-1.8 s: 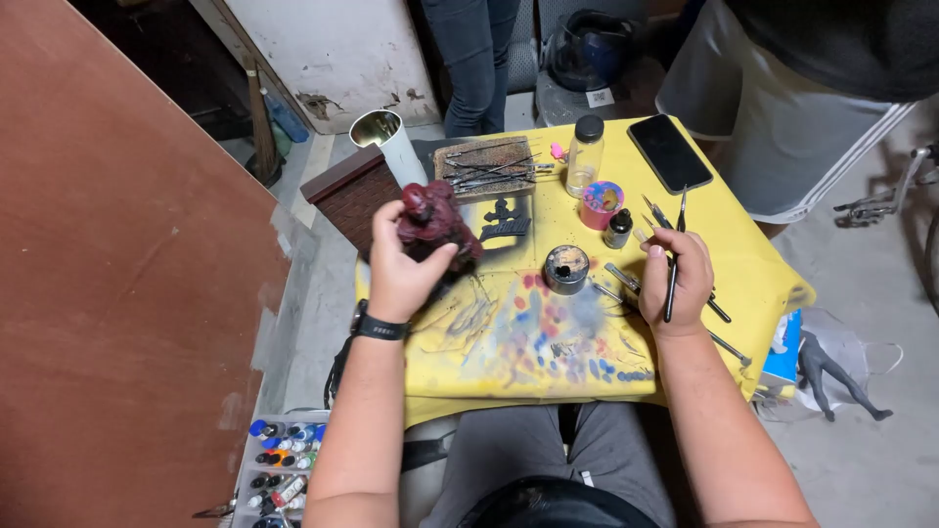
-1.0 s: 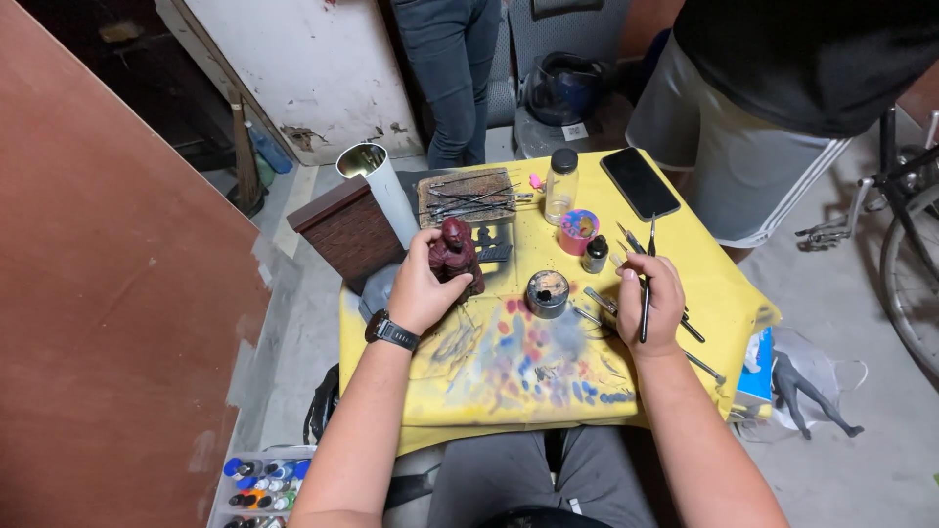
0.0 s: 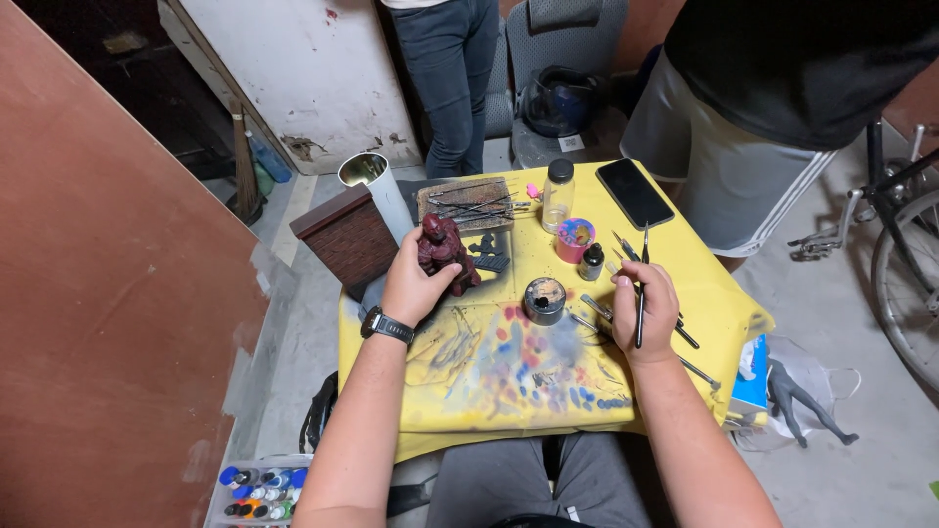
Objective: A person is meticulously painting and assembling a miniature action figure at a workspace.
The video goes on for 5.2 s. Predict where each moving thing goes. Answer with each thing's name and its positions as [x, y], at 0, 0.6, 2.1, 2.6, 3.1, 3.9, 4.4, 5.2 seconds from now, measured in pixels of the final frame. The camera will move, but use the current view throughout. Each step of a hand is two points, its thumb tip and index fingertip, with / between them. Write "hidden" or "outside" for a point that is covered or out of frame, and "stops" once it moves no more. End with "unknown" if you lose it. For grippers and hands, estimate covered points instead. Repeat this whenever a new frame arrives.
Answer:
dark red action figure: [443, 251] [389, 260] [368, 279] [371, 269] stops
thin black paintbrush: [643, 287] [642, 287] [642, 288] [643, 289] [643, 288] [657, 285] [638, 290] [594, 258]
small black paint bottle: [590, 265] [590, 265] [590, 265] [590, 265] [590, 265] [592, 269] [594, 271] [568, 265]
left hand: [459, 264]/[427, 227] [396, 276]/[360, 242] [373, 299]/[344, 260] [364, 293]/[330, 261] [404, 336]/[395, 315] [601, 257]/[594, 251] [590, 269]/[591, 256] [546, 258]/[520, 277]
right hand: [626, 274]/[622, 264] [624, 276]/[620, 266] [624, 276]/[620, 268] [624, 276]/[620, 267] [625, 275]/[621, 266] [645, 271]/[635, 257] [613, 279]/[616, 258] [568, 260]/[570, 253]

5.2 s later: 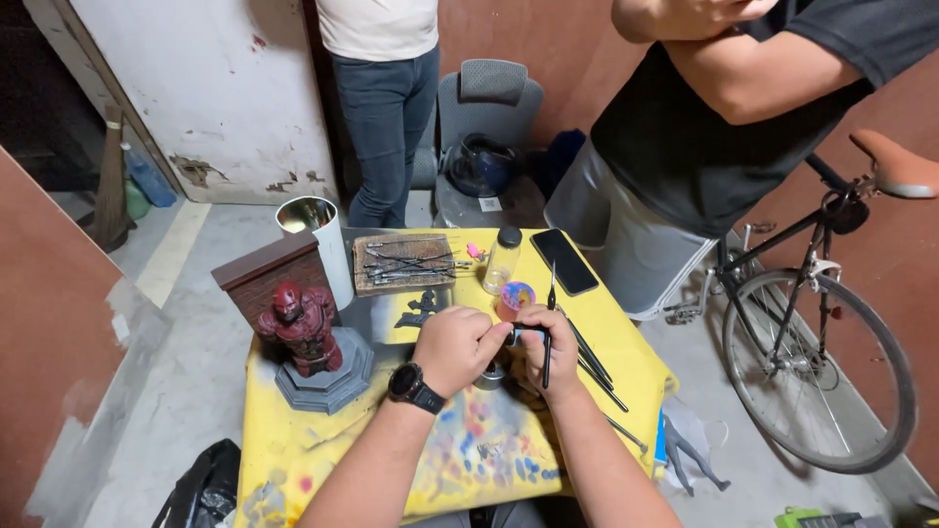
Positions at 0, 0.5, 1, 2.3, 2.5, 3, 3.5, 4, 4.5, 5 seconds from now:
thin black paintbrush: [549, 327] [549, 322] [547, 323] [569, 318] [565, 317] [561, 318] [549, 321] [548, 325] [550, 327] [551, 318]
small black paint bottle: [525, 333] [525, 330] [522, 332] [538, 319] [536, 319] [533, 320] [522, 326] [521, 328] [523, 332] [525, 324]
small black bottle cap: hidden hidden [496, 331] [508, 310] [505, 311] [502, 313] [492, 323] [490, 326] [488, 327] [469, 315]
left hand: [509, 326]/[477, 344] [503, 324]/[475, 337] [494, 318]/[476, 335] [445, 345]/[403, 294] [377, 386]/[312, 345] [498, 332]/[502, 297] [495, 322]/[489, 322] [499, 329]/[489, 323] [501, 333]/[494, 310] [469, 308]/[464, 312]
right hand: [524, 328]/[524, 320] [517, 331]/[522, 318] [514, 336]/[521, 320] [540, 322]/[550, 309] [537, 320]/[547, 308] [531, 320]/[536, 311] [515, 327]/[525, 317] [514, 332]/[524, 321] [516, 335]/[524, 324] [519, 322]/[528, 312]

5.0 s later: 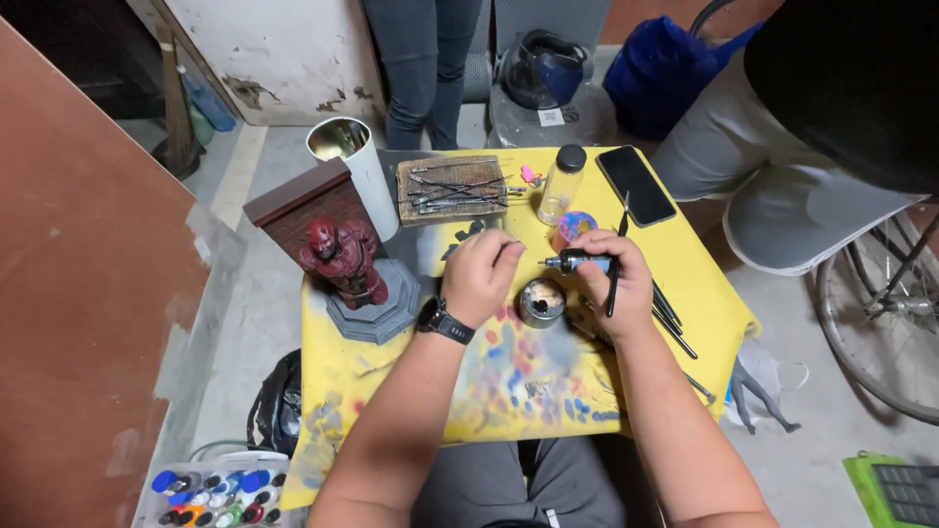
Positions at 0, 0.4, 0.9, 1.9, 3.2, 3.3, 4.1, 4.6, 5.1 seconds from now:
thin black paintbrush: [616, 257] [620, 277] [602, 282] [598, 280] [631, 271] [628, 272] [621, 277] [624, 282] [621, 286]
small black paint bottle: [584, 263] [585, 285] [572, 293] [569, 293] [597, 278] [594, 277] [576, 276] stops
small black bottle cap: [518, 253] [502, 243] [506, 247] [509, 249] [533, 276] [538, 277] [541, 265] stops
left hand: [520, 244]/[515, 248] [516, 242]/[505, 234] [521, 253]/[511, 238] [521, 254]/[513, 240] [535, 282]/[541, 263] [538, 284]/[544, 264] [543, 273]/[546, 251] [536, 266]/[539, 241] [539, 274]/[540, 244]
right hand: [577, 261]/[588, 250] [578, 297]/[591, 261] [568, 306]/[576, 271] [563, 304]/[570, 274] [591, 285]/[610, 260] [585, 284]/[607, 261] [564, 290]/[587, 271] [566, 289]/[591, 274] [566, 288]/[594, 276]

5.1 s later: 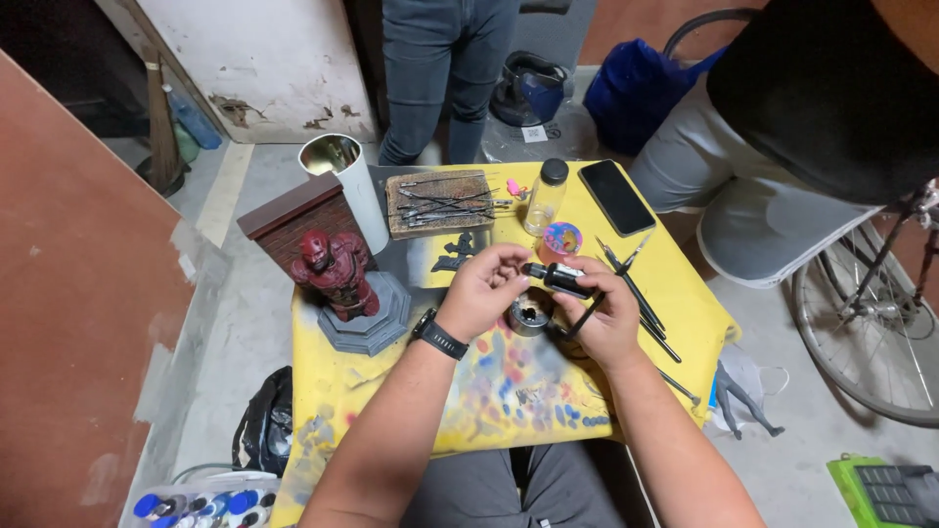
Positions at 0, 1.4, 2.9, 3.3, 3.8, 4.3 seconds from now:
dark red action figure: [335, 273] [335, 273] [335, 273] [332, 272] [330, 271] [354, 266]
thin black paintbrush: [605, 290] [630, 286] [594, 322] [582, 345] [598, 341] [611, 338]
small black paint bottle: [566, 280] [547, 266] [529, 249] stops
small black bottle cap: [534, 270] [516, 259] [534, 234] stops
left hand: [527, 281]/[527, 252] [517, 262]/[519, 247] [295, 300]/[274, 271] [303, 287]/[295, 254] [301, 285]/[292, 253] [322, 285]/[312, 250]
right hand: [553, 294]/[579, 281] [586, 284]/[607, 266] [543, 325]/[557, 310] [533, 360]/[541, 344] [549, 350]/[559, 336] [561, 341]/[574, 328]

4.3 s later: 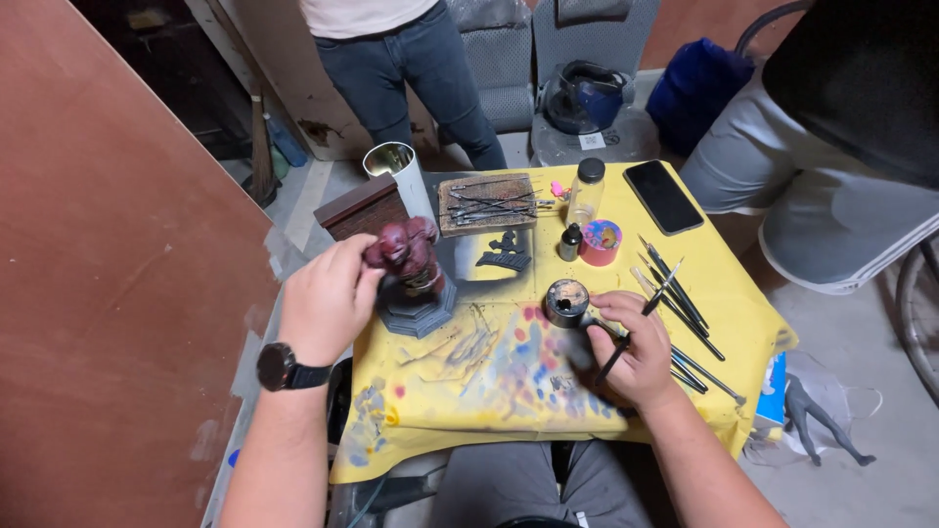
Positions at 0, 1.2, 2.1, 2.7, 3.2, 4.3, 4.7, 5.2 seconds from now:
dark red action figure: [406, 254] [481, 251] [475, 249] [468, 245] [467, 249] [633, 276] [633, 287] [616, 304]
thin black paintbrush: [638, 323] [530, 253] [526, 284] [532, 295] [527, 302] [728, 353] stops
left hand: [379, 268]/[372, 238] [460, 265]/[450, 241] [458, 260]/[446, 237] [451, 255]/[440, 233] [450, 258]/[437, 236] [601, 279]/[590, 252] [607, 287]/[599, 264] [583, 306]/[578, 281]
right hand: [591, 324]/[602, 313] [466, 277]/[497, 221] [469, 309]/[497, 259] [479, 320]/[510, 270] [478, 321]/[506, 272] [645, 362]/[715, 316] [665, 366]/[715, 311] [675, 361]/[715, 308]

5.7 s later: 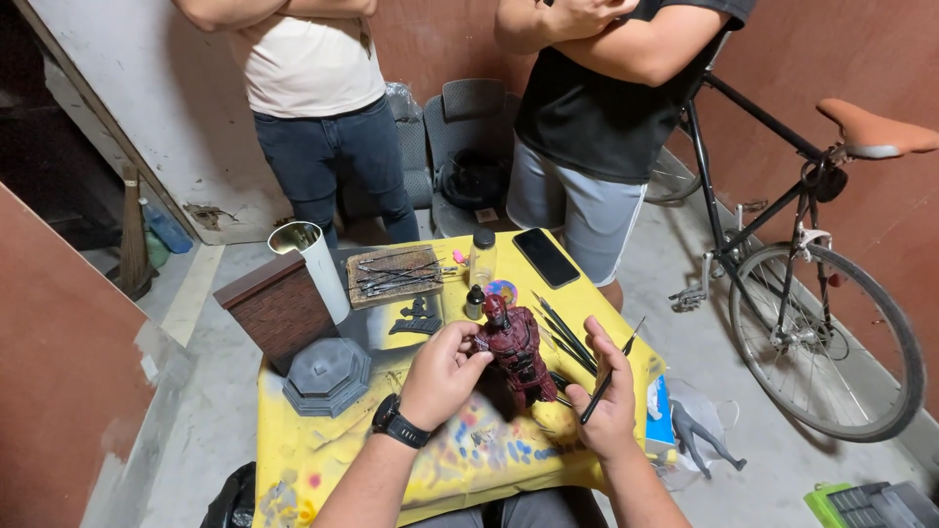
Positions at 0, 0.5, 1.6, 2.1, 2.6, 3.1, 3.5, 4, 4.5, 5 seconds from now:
dark red action figure: [515, 349] [512, 347] [429, 334] [475, 330] [458, 325] [410, 320] [413, 316] [475, 331] [515, 320] [508, 317]
thin black paintbrush: [612, 373] [611, 370] [561, 364] [598, 375] [613, 381] [599, 379] [601, 379] [628, 393] [640, 415] [638, 400]
left hand: [485, 354]/[479, 332] [482, 353]/[476, 331] [402, 346]/[393, 326] [445, 340]/[435, 319] [428, 337]/[415, 319] [382, 324]/[373, 324] [387, 327]/[381, 316] [447, 346]/[432, 327] [486, 327]/[474, 311] [483, 326]/[469, 311]
right hand: [572, 388]/[593, 340] [571, 386]/[594, 338] [537, 357]/[532, 352] [578, 367]/[573, 360] [585, 366]/[580, 361] [580, 370]/[579, 365] [583, 370]/[579, 365] [601, 386]/[607, 376] [604, 393]/[607, 386] [608, 385]/[605, 380]

